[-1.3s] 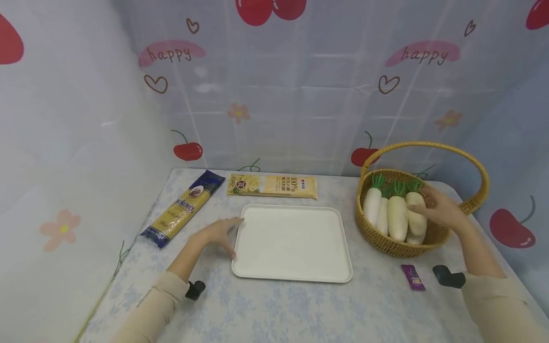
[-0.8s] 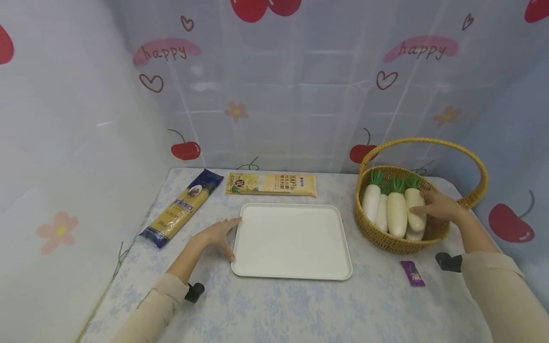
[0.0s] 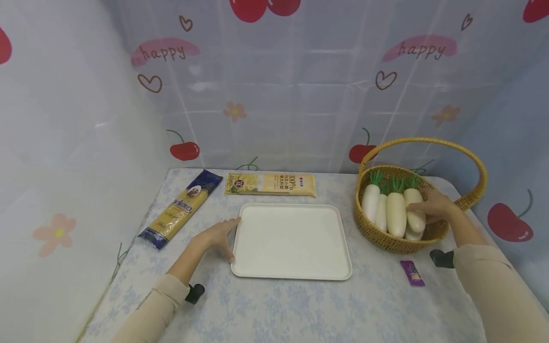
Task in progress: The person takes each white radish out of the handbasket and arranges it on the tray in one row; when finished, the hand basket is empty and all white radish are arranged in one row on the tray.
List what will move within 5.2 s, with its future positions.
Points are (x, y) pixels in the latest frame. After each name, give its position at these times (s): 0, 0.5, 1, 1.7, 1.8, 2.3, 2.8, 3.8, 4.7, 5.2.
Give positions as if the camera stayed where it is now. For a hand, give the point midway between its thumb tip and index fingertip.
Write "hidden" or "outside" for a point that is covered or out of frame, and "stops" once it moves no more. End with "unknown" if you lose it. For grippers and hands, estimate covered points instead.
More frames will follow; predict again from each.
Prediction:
cream-white radish with green leaves: (415, 210) (420, 207) (418, 202) (410, 214) (409, 216) (393, 226) (371, 233) (320, 237) (279, 240) (263, 244)
right hand: (416, 198) (424, 195) (421, 189) (415, 201) (414, 202) (400, 211) (377, 218) (323, 224) (282, 227) (268, 231)

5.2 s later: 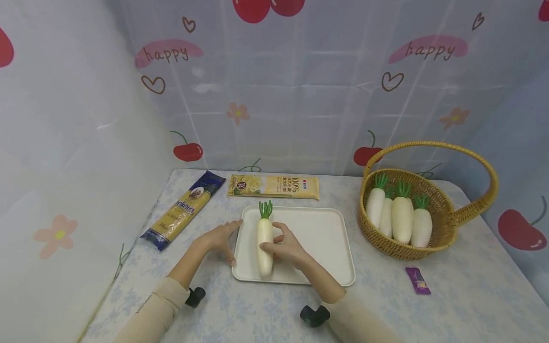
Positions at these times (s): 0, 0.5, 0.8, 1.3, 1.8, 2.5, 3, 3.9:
cream-white radish with green leaves: (265, 247) (258, 248) (256, 248) stops
right hand: (269, 234) (264, 234) (262, 234) (259, 234) (260, 236) (258, 237) (273, 233) (355, 214)

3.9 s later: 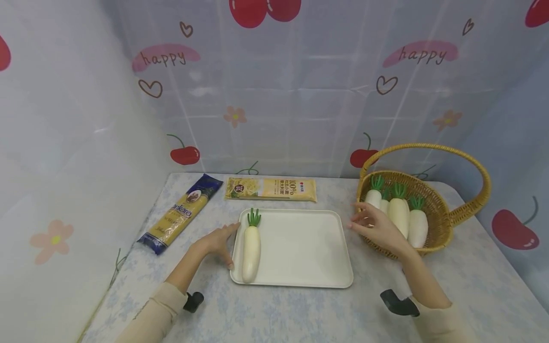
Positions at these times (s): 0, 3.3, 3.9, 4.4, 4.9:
bright white radish with green leaves: (418, 229) (420, 222) (421, 216) (416, 216) (405, 223)
right hand: (352, 215) (426, 210) (428, 202) (424, 201) (411, 209)

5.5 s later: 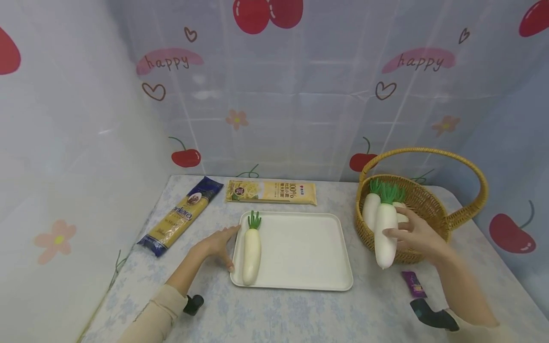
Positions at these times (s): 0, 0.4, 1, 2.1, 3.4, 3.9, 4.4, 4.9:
bright white radish with green leaves: (386, 235) (368, 243) (337, 247) (285, 247) (268, 251) stops
right hand: (391, 219) (373, 226) (341, 230) (286, 233) (271, 237) (270, 238) (271, 238) (280, 235)

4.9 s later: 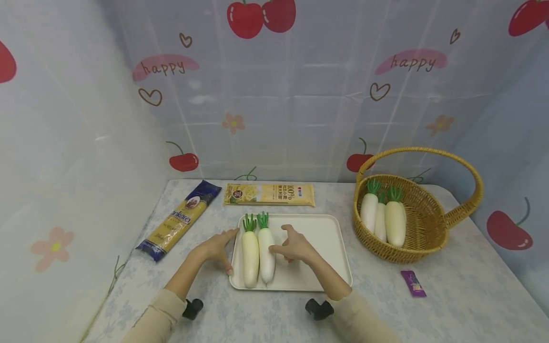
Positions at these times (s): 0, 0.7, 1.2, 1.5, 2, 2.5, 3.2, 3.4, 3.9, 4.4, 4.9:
right hand: (278, 237) (322, 220) (366, 197) (379, 193) (385, 194) (395, 199) (398, 212) (399, 213) (400, 214) (403, 208) (405, 202)

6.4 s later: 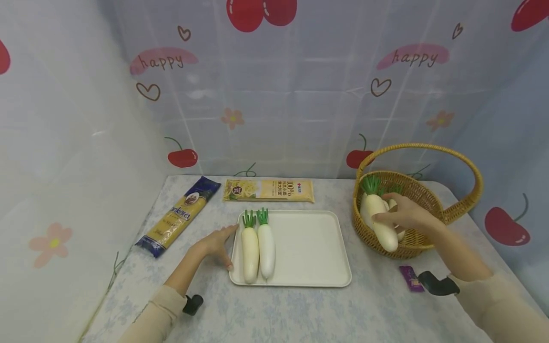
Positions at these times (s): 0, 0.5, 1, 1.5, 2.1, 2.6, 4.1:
cream-white radish with green leaves: (381, 222) (367, 233) (339, 237) (316, 244) (297, 247) (290, 250) (282, 254)
right hand: (381, 207) (366, 216) (337, 220) (315, 229) (298, 233) (292, 236) (298, 233)

